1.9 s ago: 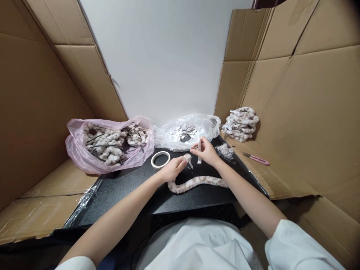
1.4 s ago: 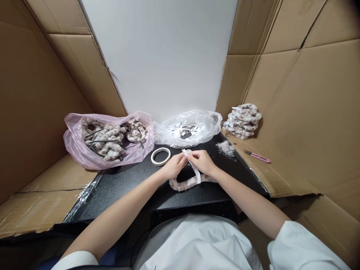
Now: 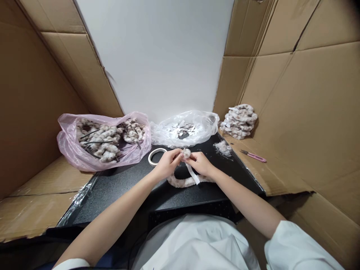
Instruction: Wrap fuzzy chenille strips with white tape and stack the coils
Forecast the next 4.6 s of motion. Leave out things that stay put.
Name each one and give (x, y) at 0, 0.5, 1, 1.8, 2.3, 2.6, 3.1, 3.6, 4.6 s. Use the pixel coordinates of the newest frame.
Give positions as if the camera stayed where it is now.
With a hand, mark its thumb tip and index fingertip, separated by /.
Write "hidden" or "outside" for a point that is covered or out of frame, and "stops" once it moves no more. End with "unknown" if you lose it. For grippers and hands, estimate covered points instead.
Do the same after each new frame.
fuzzy white and brown chenille strip: (186, 183) (192, 177) (195, 177) (190, 178) (188, 181) (188, 181) (186, 182) (189, 186) (188, 188)
piece of white tape: (192, 172) (188, 160) (192, 158) (185, 149) (184, 152) (183, 153) (186, 158) (189, 163) (182, 170)
left hand: (184, 154)/(182, 161) (190, 152)/(186, 160) (191, 164)/(195, 163) (184, 161)/(185, 162) (188, 163)/(185, 166) (187, 162)/(181, 167) (184, 164)/(183, 163) (187, 165)/(187, 173) (182, 161)/(177, 168)
right hand: (181, 159)/(183, 165) (190, 143)/(186, 142) (188, 150)/(194, 158) (182, 153)/(187, 156) (182, 156)/(185, 158) (181, 158)/(184, 160) (185, 164)/(187, 168) (188, 169)/(188, 172) (185, 167)/(180, 161)

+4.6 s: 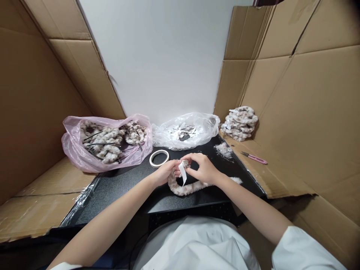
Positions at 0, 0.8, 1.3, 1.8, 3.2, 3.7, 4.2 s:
fuzzy white and brown chenille strip: (189, 189) (190, 188) (190, 185) (190, 185) (189, 183) stops
piece of white tape: (183, 172) (184, 172) (183, 173) (184, 172) (180, 160) (180, 157) (179, 155)
left hand: (183, 162)/(178, 169) (187, 166)/(184, 172) (184, 165)/(177, 170) (184, 164)/(178, 168) (183, 159)/(181, 163) (184, 161)/(181, 165) (184, 162)/(179, 164)
right hand: (186, 169)/(181, 162) (189, 160)/(187, 162) (187, 161)/(189, 163) (185, 160)/(185, 163) (182, 161)/(188, 168) (183, 161)/(192, 167) (184, 157)/(186, 162)

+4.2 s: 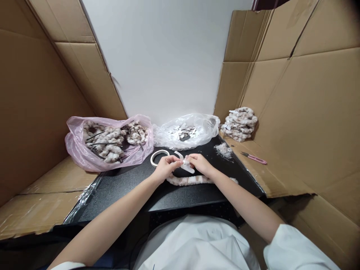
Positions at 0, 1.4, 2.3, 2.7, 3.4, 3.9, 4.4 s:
piece of white tape: (179, 155) (181, 157) (180, 155) (181, 157) (180, 157) (179, 160) (183, 163)
right hand: (185, 157)/(187, 161) (185, 163)/(184, 163) (182, 162)/(187, 163) (183, 162)/(187, 163) (182, 162)/(188, 163) (183, 167)/(186, 167) (183, 163)/(188, 164)

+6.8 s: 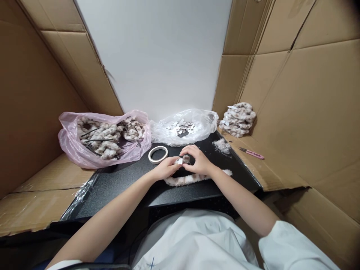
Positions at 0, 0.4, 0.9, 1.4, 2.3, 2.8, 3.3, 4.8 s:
left hand: (186, 164)/(181, 167) (184, 160)/(181, 167) (182, 160)/(179, 163) (181, 156)/(178, 162) (186, 166)/(180, 170) (183, 164)/(179, 167) (184, 159)/(181, 166) (181, 157)/(184, 155)
right hand: (184, 163)/(181, 159) (184, 158)/(183, 160) (185, 161)/(181, 163) (186, 160)/(182, 155) (186, 161)/(184, 161) (184, 160)/(185, 160) (187, 150)/(185, 154) (249, 151)/(252, 153)

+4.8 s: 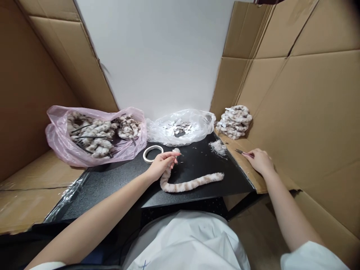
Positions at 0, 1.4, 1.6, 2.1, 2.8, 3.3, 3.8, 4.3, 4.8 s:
pink thread snips: (246, 154) (251, 144) (231, 147) (185, 147) (182, 153) (183, 151) (189, 149) (182, 154) (180, 154)
left hand: (177, 158)/(180, 156) (176, 160)/(171, 158) (176, 155)/(173, 156) (178, 161)/(174, 160) (175, 155)/(172, 154) (178, 159)/(180, 154) (179, 157)/(180, 153) (178, 158)/(179, 151) (180, 159)/(178, 150)
right hand: (244, 154)/(246, 156) (253, 143)/(245, 145) (233, 144)/(227, 151) (175, 152)/(181, 155) (176, 158)/(175, 153) (177, 154)/(177, 149) (184, 148)/(186, 153) (179, 157)/(185, 155) (178, 157)/(185, 156)

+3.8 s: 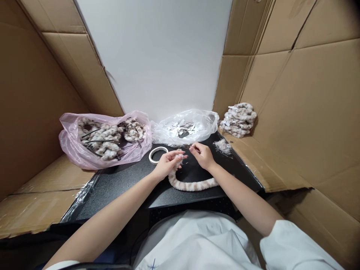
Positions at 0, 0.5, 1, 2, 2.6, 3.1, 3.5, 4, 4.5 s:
pink thread snips: (194, 149) (188, 154) (186, 154) stops
left hand: (184, 157)/(185, 154) (183, 158)/(184, 151) (185, 159)/(183, 150) (184, 160)/(183, 148) (185, 160)/(186, 153) (185, 160)/(185, 154) (184, 157)/(184, 158) (183, 156)/(180, 164) (183, 156)/(182, 163)
right hand: (189, 148)/(191, 153) (184, 157)/(190, 155) (183, 157)/(190, 156) (182, 157)/(192, 157) (182, 158)/(192, 158) (183, 157)/(192, 158) (184, 154)/(194, 160) (183, 153)/(192, 162) (183, 153)/(192, 162)

